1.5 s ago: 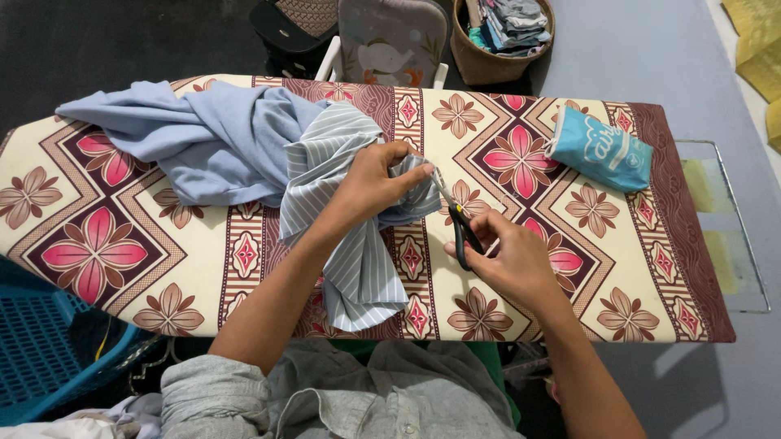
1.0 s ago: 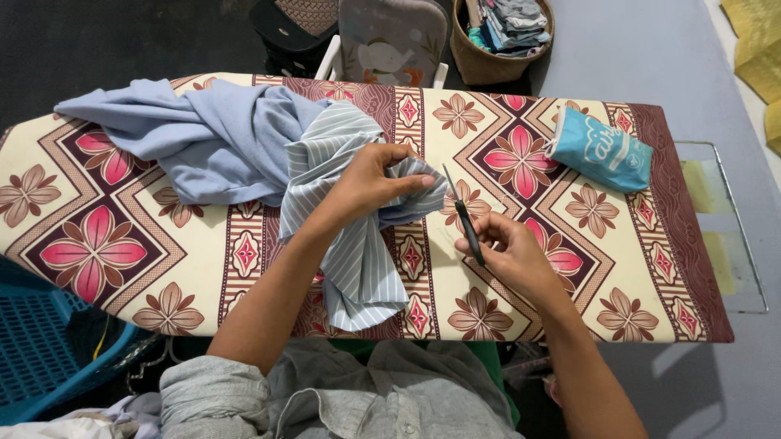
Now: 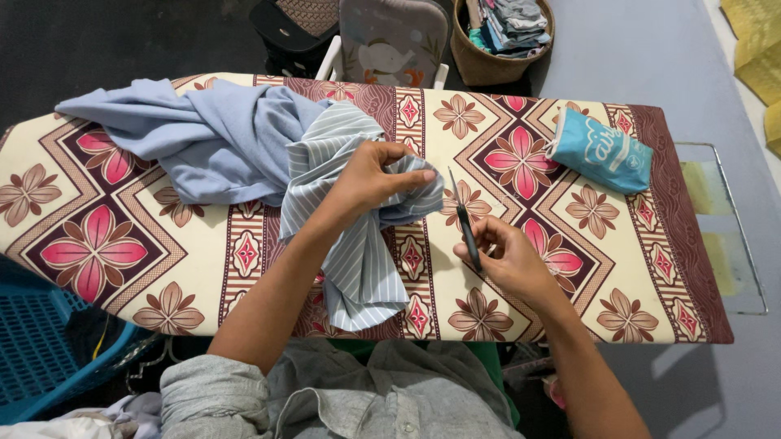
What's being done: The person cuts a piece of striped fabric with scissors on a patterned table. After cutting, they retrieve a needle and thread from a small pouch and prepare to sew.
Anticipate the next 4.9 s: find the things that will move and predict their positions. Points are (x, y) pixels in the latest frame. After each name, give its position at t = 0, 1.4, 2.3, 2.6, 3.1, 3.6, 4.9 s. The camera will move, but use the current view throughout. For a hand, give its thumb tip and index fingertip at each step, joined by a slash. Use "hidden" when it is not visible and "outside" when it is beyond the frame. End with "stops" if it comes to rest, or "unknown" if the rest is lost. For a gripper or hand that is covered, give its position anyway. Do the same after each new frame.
black and pink scissors: (464, 217) (461, 208) (513, 200) (522, 189) (506, 191) (555, 197) (486, 134)
blue and striped garment: (311, 183) (311, 184) (310, 185) (312, 178) (313, 181) (313, 181) (273, 174)
left hand: (431, 179)/(424, 176) (431, 191)/(431, 180) (365, 155)/(390, 144) (384, 224)/(395, 228) (494, 198)/(490, 152) (473, 166)/(475, 157) (335, 215)/(377, 159)
right hand: (456, 248)/(466, 246) (462, 239)/(477, 227) (527, 225)/(539, 208) (526, 215)/(539, 204) (517, 231)/(539, 203) (563, 232)/(585, 209) (380, 245)/(381, 209)

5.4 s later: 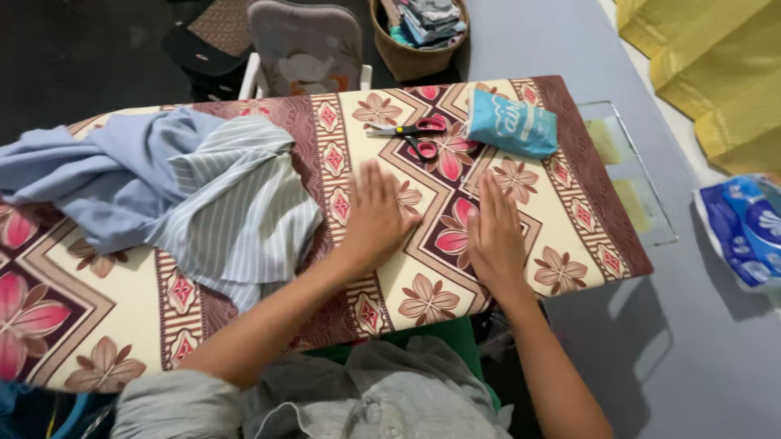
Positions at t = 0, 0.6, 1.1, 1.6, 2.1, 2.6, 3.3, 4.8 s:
turquoise pouch: (512, 123) (512, 123) (512, 123) (512, 123) (512, 123) (512, 123) (512, 123) (438, 129)
left hand: (421, 219)/(389, 174) (354, 181)/(350, 161) (509, 225)/(492, 185) (432, 145)/(441, 131) (384, 152)/(387, 136) (327, 141)/(336, 126) (489, 204)/(484, 173) (406, 122)/(402, 120)
right hand: (474, 214)/(486, 178) (384, 281)/(380, 258) (519, 244)/(532, 190) (521, 183)/(514, 180) (465, 227)/(480, 182) (353, 219)/(355, 193) (516, 171)/(522, 145) (437, 152)/(442, 148)

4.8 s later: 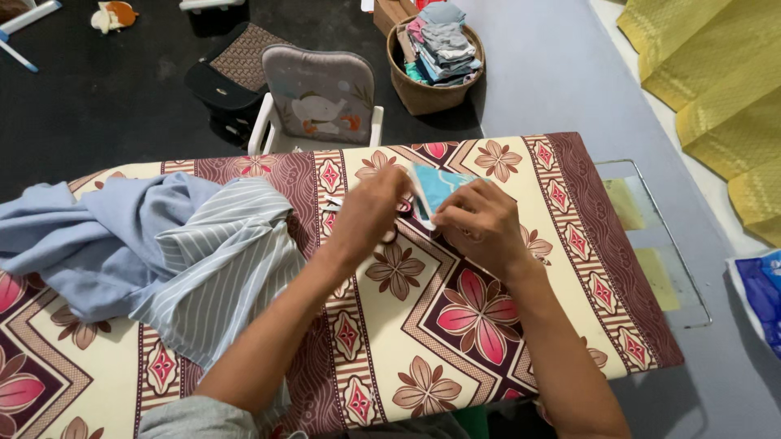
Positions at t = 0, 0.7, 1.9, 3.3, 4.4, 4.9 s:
turquoise pouch: (442, 191) (451, 203) (461, 195) (453, 191) (457, 201) (459, 200)
left hand: (406, 187)/(401, 185) (413, 180)/(410, 181) (448, 214)/(447, 193) (437, 204)/(438, 205) (414, 191)/(416, 185) (419, 196)/(421, 188)
right hand: (438, 224)/(442, 223) (453, 207)/(469, 193) (470, 212)/(482, 202) (470, 209)/(472, 205) (433, 273)/(426, 258) (453, 256)/(452, 245)

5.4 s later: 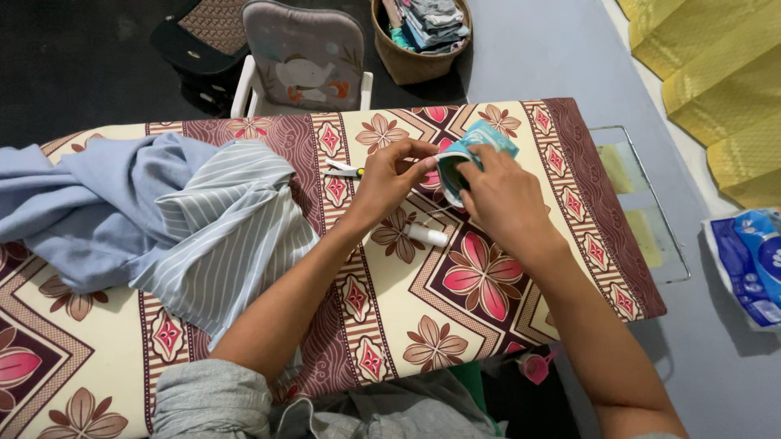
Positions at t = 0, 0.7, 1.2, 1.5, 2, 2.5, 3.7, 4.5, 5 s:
dark thread spool: hidden hidden hidden hidden (449, 176) (418, 178) (479, 181) (450, 189) (443, 196)
left hand: (434, 163)/(436, 151) (403, 216)/(402, 208) (425, 197)/(420, 190) (452, 200)/(444, 189) (438, 191)/(434, 170) (391, 188)/(393, 192) (364, 200)/(380, 175) (386, 194)/(387, 185) (402, 206)/(398, 197)
right hand: (462, 193)/(461, 166) (453, 211)/(454, 194) (459, 204)/(473, 178) (460, 191)/(475, 172) (468, 170)/(483, 157) (431, 196)/(432, 158) (472, 197)/(476, 169) (443, 207)/(450, 175) (439, 212)/(442, 182)

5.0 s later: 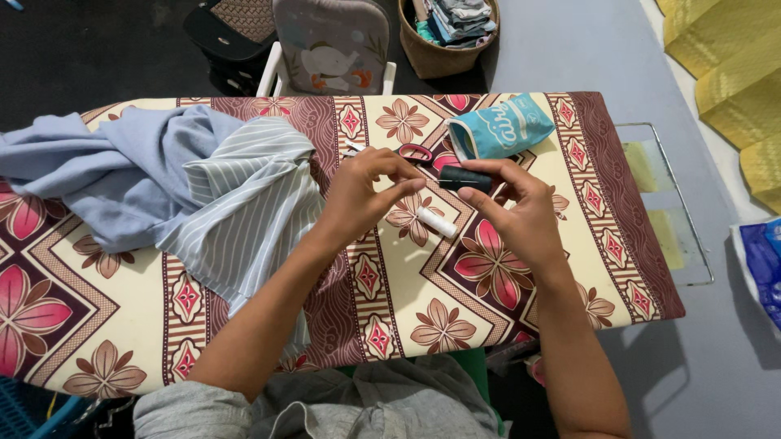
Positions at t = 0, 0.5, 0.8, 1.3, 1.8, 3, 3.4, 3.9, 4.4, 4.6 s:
dark thread spool: (465, 179) (489, 178) (498, 179) (469, 186) (527, 163) (474, 190) (504, 149) (490, 159) (485, 196) (473, 186)
left hand: (424, 187)/(421, 179) (407, 174)/(400, 172) (391, 159)/(384, 159) (441, 191)/(432, 183) (390, 208)/(386, 201) (436, 179)/(432, 187) (442, 209)/(446, 207) (450, 202)/(456, 194) (417, 206)/(409, 194) (404, 223)/(395, 214)
right hand: (460, 194)/(465, 166) (494, 179)/(491, 165) (501, 180)/(500, 165) (465, 197)/(472, 176) (531, 168)/(537, 153) (478, 199)/(477, 179) (508, 160)/(513, 147) (490, 183)/(502, 165) (477, 208)/(491, 196) (447, 218)/(465, 201)

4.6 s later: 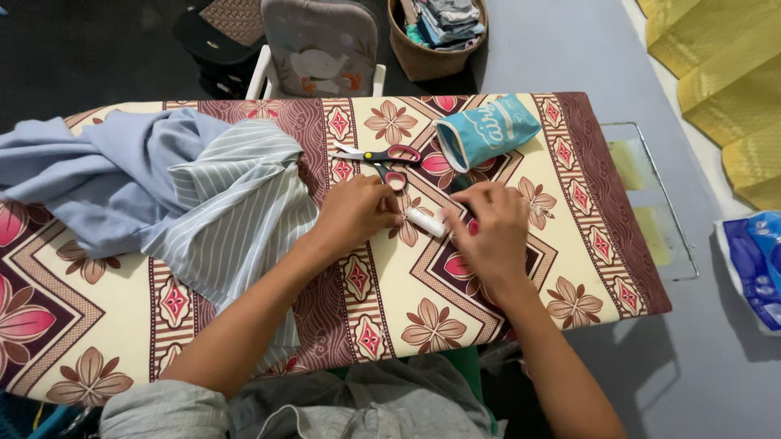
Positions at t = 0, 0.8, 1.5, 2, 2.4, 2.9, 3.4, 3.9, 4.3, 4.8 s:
white thread spool: (426, 222) (456, 208) (453, 231) stops
dark thread spool: (463, 184) (463, 184) (473, 188) (467, 186) (463, 190) (467, 191) (481, 168) (475, 179) (474, 157) (452, 194)
left hand: (398, 223)/(389, 215) (434, 204)/(438, 185) (410, 163)/(406, 157) (424, 171)/(423, 166) (433, 181)/(430, 176) (434, 184)/(424, 182) (439, 181)/(436, 169) (449, 204)/(453, 195) (460, 193)/(459, 183) (459, 172)/(461, 166)
right hand: (441, 217)/(458, 200) (445, 220)/(463, 207) (461, 201)/(484, 181) (458, 202)/(467, 178) (457, 204)/(462, 179) (454, 208)/(467, 177) (473, 178)/(483, 156) (480, 186)/(473, 167) (476, 172)/(482, 152) (456, 205)/(462, 184)

